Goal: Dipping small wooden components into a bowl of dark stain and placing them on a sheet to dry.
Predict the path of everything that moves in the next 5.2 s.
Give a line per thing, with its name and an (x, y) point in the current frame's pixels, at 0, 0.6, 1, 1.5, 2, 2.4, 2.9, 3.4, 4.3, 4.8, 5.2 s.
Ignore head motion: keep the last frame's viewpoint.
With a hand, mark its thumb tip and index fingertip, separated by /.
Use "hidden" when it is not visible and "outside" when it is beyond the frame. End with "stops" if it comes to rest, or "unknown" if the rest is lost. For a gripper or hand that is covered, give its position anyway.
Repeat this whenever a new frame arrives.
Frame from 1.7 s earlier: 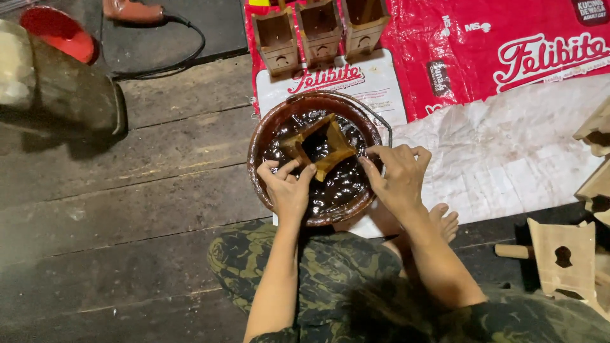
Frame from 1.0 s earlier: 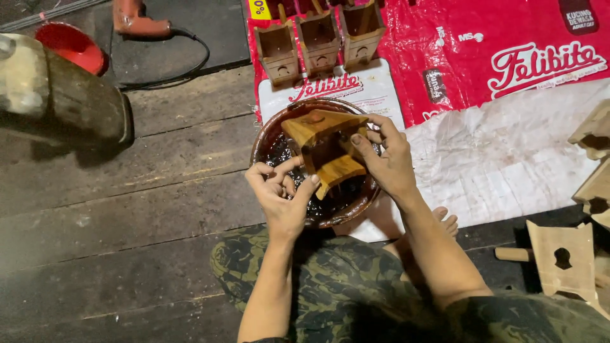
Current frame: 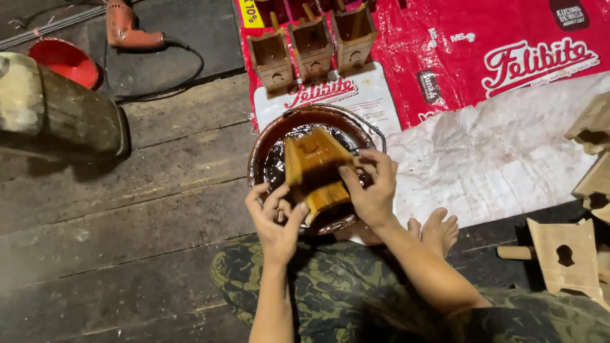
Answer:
tapered wooden holder with peg: (319, 173) (322, 171) (323, 174) (327, 169) (326, 172) (325, 170) (327, 172) (325, 175) (324, 178) (317, 177) (349, 100)
left hand: (307, 210)/(267, 189) (306, 211)/(274, 193) (304, 205)/(273, 188) (308, 210)/(276, 192) (313, 210)/(277, 190) (306, 209)/(278, 193) (312, 211)/(283, 195) (308, 206)/(282, 194) (310, 213)/(276, 192) (301, 208)/(274, 195) (246, 199)/(226, 188)
right hand: (348, 172)/(367, 157) (353, 175)/(369, 159) (347, 171)/(363, 158) (357, 176)/(374, 162) (352, 175)/(375, 161) (354, 180)/(373, 165) (360, 181)/(375, 163) (350, 172)/(368, 156) (348, 178)/(370, 163) (342, 173)/(356, 160) (392, 79)/(413, 68)

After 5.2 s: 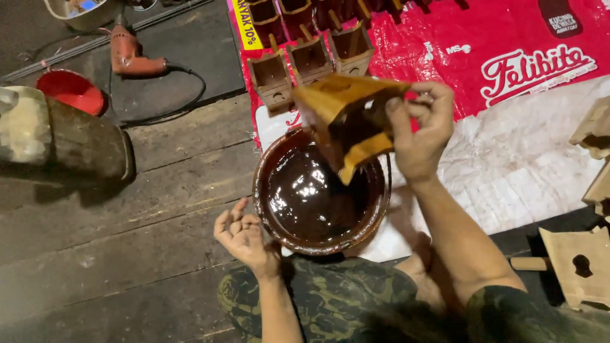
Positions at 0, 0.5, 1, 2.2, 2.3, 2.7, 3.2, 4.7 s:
tapered wooden holder with peg: (351, 124) (334, 85) (312, 95) (278, 109) (277, 109) (278, 111) (282, 115) (282, 115)
left hand: (252, 223)/(231, 213) (246, 210)/(245, 201) (285, 230)/(278, 233) (283, 248)/(278, 249) (280, 247)/(276, 249) (243, 235)/(246, 231) (239, 204)/(235, 201) (196, 256)/(183, 250)
right hand: (392, 101)/(412, 89) (349, 62)/(359, 54) (326, 78)/(334, 74) (290, 91)/(301, 90) (290, 90)/(301, 91) (290, 90)/(301, 93) (329, 81)/(338, 92) outside

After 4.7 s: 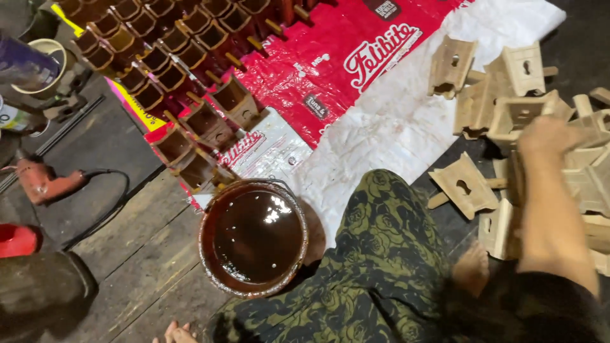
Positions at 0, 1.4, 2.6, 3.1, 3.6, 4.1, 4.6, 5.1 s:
tapered wooden holder with peg: (522, 118) (228, 260) (245, 237) (239, 240) (233, 242) (230, 248) (231, 242) (235, 241)
left hand: (173, 332)/(159, 333) (263, 277)/(241, 271) (219, 302)/(203, 302) (211, 301)/(199, 301) (206, 309)/(193, 310) (209, 309)/(200, 307) (216, 285)/(204, 283) (211, 261)/(209, 265)
right hand: (538, 137)/(556, 127) (253, 240)/(248, 228) (262, 239)/(263, 233) (258, 240)/(258, 237) (247, 241)/(247, 235) (240, 234)/(243, 235) (248, 242)/(245, 234) (265, 249)/(268, 238)

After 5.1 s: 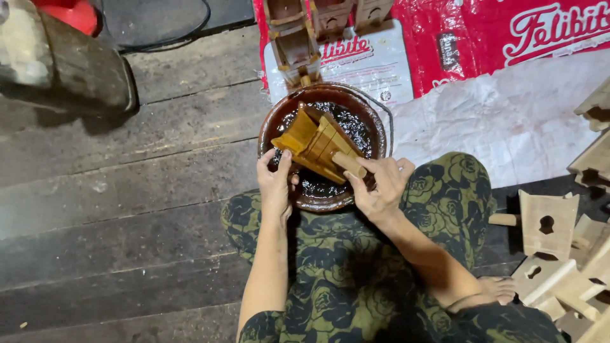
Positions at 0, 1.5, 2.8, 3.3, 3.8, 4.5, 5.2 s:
tapered wooden holder with peg: (319, 145) (333, 150) (330, 152) (329, 152) (338, 153) (333, 152) (334, 158)
left hand: (287, 150)/(274, 151) (321, 168)/(289, 165) (317, 190)/(283, 171) (321, 188)/(294, 171) (327, 196)/(298, 173) (327, 192)/(293, 166) (324, 187)/(293, 163)
right hand: (348, 171)/(358, 162) (349, 144)/(365, 121) (355, 157)/(377, 140) (357, 153)/(372, 138) (367, 160)/(385, 147) (358, 155)/(381, 140) (356, 150)/(377, 139)

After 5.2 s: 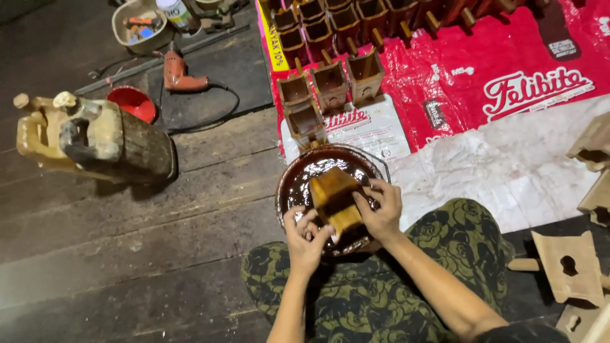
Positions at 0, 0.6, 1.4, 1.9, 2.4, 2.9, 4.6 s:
tapered wooden holder with peg: (337, 202) (338, 200) (339, 196) (393, 101) (341, 111) stops
tapered wooden holder with peg: (568, 267) (568, 267) (568, 267) (568, 267) (568, 267) (568, 267) (607, 240)
left hand: (330, 227)/(302, 208) (330, 230)/(306, 214) (319, 227)/(293, 207) (245, 239)/(224, 239) (254, 227)/(237, 226) (256, 225)/(239, 223) (267, 235)/(248, 228)
right hand: (356, 194)/(372, 183) (359, 200)/(374, 185) (364, 189)/(377, 176) (410, 86)/(424, 78) (352, 96)/(363, 96) (348, 94)/(358, 94) (575, 231)/outside

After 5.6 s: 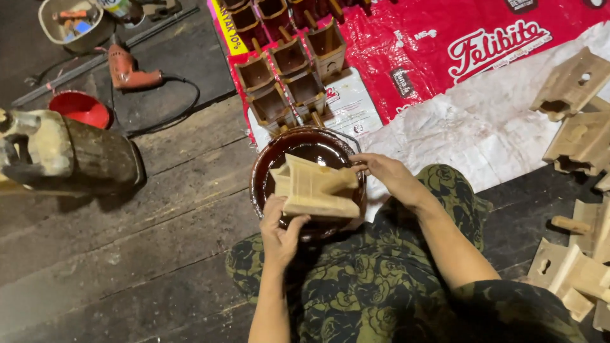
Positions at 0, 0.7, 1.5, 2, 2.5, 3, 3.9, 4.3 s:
tapered wooden holder with peg: (313, 189) (299, 181) (299, 181) (295, 182) (291, 181) (290, 181) (303, 171) (299, 174)
left hand: (312, 214)/(302, 210) (286, 200)/(271, 188) (213, 247)/(223, 223) (215, 245)/(225, 221) (216, 243)/(226, 219) (208, 248)/(219, 223) (275, 185)/(265, 190) (282, 186)/(265, 193)
right hand: (366, 160)/(349, 158) (323, 185)/(322, 170) (313, 187)/(312, 176) (310, 192)/(309, 180) (299, 178)/(302, 177) (301, 179)/(300, 178) (327, 188)/(334, 178) (332, 195)/(338, 186)

